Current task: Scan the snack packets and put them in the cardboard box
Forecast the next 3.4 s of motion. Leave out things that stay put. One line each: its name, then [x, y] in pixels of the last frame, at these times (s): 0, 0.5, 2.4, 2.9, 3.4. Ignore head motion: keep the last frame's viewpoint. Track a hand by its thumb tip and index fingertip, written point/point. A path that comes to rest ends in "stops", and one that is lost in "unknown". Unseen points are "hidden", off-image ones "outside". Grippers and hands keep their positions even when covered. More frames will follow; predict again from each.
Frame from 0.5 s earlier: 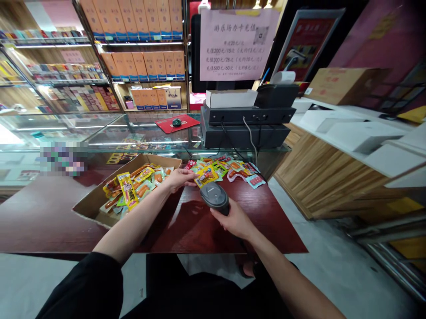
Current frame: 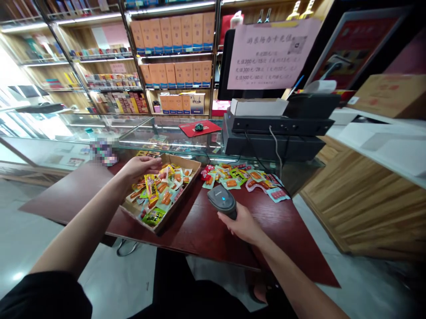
lime green snack packet: [231, 183] [231, 183] [229, 185] [170, 163] hidden
left hand: [164, 160]/[163, 163] [230, 183]/[228, 180] [225, 185]/[221, 179] [173, 161]/[169, 159] [224, 172]/[218, 170]

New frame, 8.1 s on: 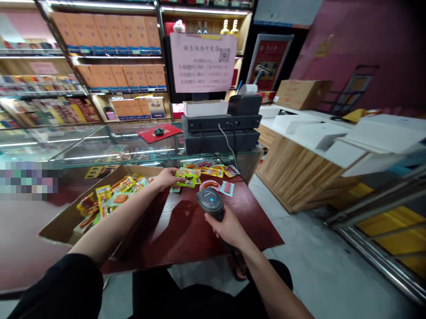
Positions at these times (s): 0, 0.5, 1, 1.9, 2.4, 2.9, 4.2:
handheld barcode scanner: [211, 204] hidden hidden [182, 207] [247, 207] [257, 211] [191, 209]
lime green snack packet: [187, 179] [174, 185] [174, 185] hidden hidden hidden hidden
light blue snack packet: [227, 188] [227, 188] [227, 188] [227, 188] [227, 188] [226, 196] [171, 191]
left hand: [189, 182]/[185, 177] [173, 184]/[171, 180] [173, 186]/[172, 181] [133, 178]/[133, 178] [226, 191]/[223, 188] [231, 207]/[230, 196] [170, 189]/[169, 187]

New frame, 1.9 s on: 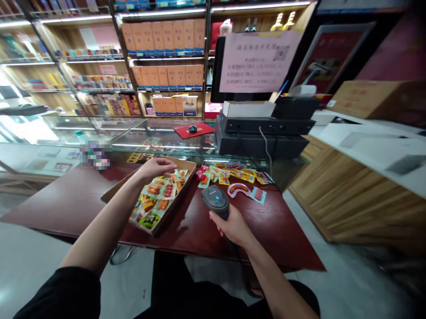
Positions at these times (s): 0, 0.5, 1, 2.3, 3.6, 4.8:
handheld barcode scanner: [216, 202] [287, 218] [300, 225] [225, 206] [223, 204] [261, 211]
light blue snack packet: [258, 195] [258, 195] [257, 203] [205, 185] [202, 181] hidden
curved red sausage packet: [239, 188] [239, 188] [239, 188] [239, 188] [239, 188] [228, 193]
left hand: [178, 167]/[175, 167] [262, 197]/[257, 194] [263, 215]/[263, 203] [206, 183]/[203, 181] [204, 182]/[200, 177] [231, 201]/[231, 191]
right hand: [210, 212]/[213, 211] [277, 224]/[280, 226] [290, 230]/[291, 231] [217, 213]/[220, 215] [216, 212]/[218, 212] [252, 218]/[255, 220]

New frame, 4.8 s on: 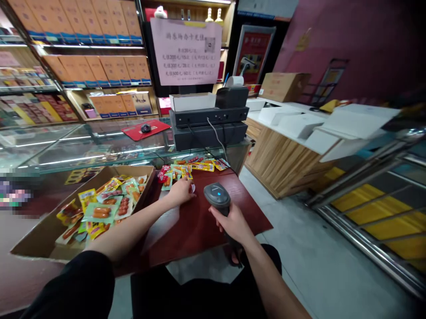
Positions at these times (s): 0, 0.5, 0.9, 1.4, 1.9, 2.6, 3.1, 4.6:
handheld barcode scanner: [218, 198] [213, 200] [195, 199] [188, 204] [191, 205] [195, 202] [190, 200] [222, 191]
curved red sausage packet: [190, 188] [177, 179] [173, 179] [175, 179] [173, 181] [178, 179] [173, 173] [108, 182]
left hand: [195, 196]/[193, 185] [180, 189]/[182, 181] [165, 185]/[161, 181] [164, 190]/[164, 179] [162, 174]/[165, 180] [169, 185]/[165, 180] [163, 180]/[158, 176] [191, 175]/[188, 169]
right hand: [211, 208]/[215, 208] [206, 210]/[208, 209] [188, 211]/[193, 210] [181, 216]/[185, 214] [184, 215]/[188, 213] [188, 212]/[193, 214] [183, 211]/[189, 211] [216, 199]/[219, 201]

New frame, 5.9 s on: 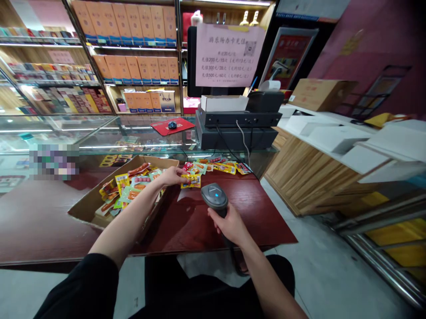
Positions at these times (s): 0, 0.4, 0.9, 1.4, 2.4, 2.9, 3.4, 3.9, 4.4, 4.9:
handheld barcode scanner: [215, 199] [215, 201] [207, 198] [190, 199] [229, 201] [224, 200] [223, 197] [222, 196] [221, 196] [196, 193]
yellow snack packet: [191, 181] [191, 180] [182, 175] hidden hidden hidden hidden hidden hidden hidden
lime green snack packet: hidden hidden hidden hidden [191, 174] [197, 176] [200, 177] [202, 172] [201, 171] [166, 169]
left hand: [190, 183]/[190, 178] [188, 182]/[189, 178] [181, 178]/[179, 173] [143, 170]/[142, 170] [195, 186]/[188, 174] [199, 178]/[198, 172] [202, 173]/[199, 170] [202, 174]/[200, 169] [202, 171]/[198, 167] [139, 153]/[137, 154]
right hand: [208, 208]/[210, 209] [209, 209]/[211, 209] [201, 208]/[204, 208] [185, 210]/[189, 208] [222, 209]/[224, 211] [218, 208]/[220, 210] [216, 204]/[218, 205] [216, 203]/[217, 204] [214, 203]/[216, 204] [191, 203]/[194, 203]

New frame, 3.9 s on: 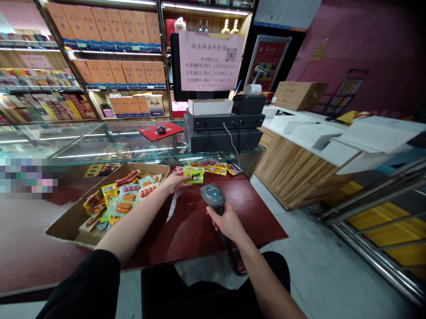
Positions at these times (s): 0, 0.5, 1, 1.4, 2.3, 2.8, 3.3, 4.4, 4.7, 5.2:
handheld barcode scanner: [214, 198] [212, 199] [188, 198] [206, 195] [265, 194] [244, 196] [199, 194] [183, 196] [205, 193] [257, 193]
lime green snack packet: [194, 175] [192, 174] [156, 175] [122, 177] stops
long yellow snack packet: hidden hidden hidden hidden [232, 170] [220, 174] [179, 177] hidden hidden hidden
left hand: [193, 177]/[190, 173] [192, 175]/[188, 171] [125, 161]/[124, 162] [172, 163]/[170, 163] [235, 169]/[230, 165] [217, 174]/[215, 171] [180, 180]/[174, 174] [139, 169]/[137, 168] [179, 168]/[175, 167] [235, 174]/[232, 172]
right hand: [207, 206]/[209, 207] [206, 207]/[208, 207] [182, 209]/[186, 208] [200, 205]/[203, 205] [258, 197]/[258, 201] [237, 202]/[239, 203] [194, 203]/[197, 204] [178, 207]/[181, 206] [200, 202]/[203, 202] [252, 199]/[253, 200]

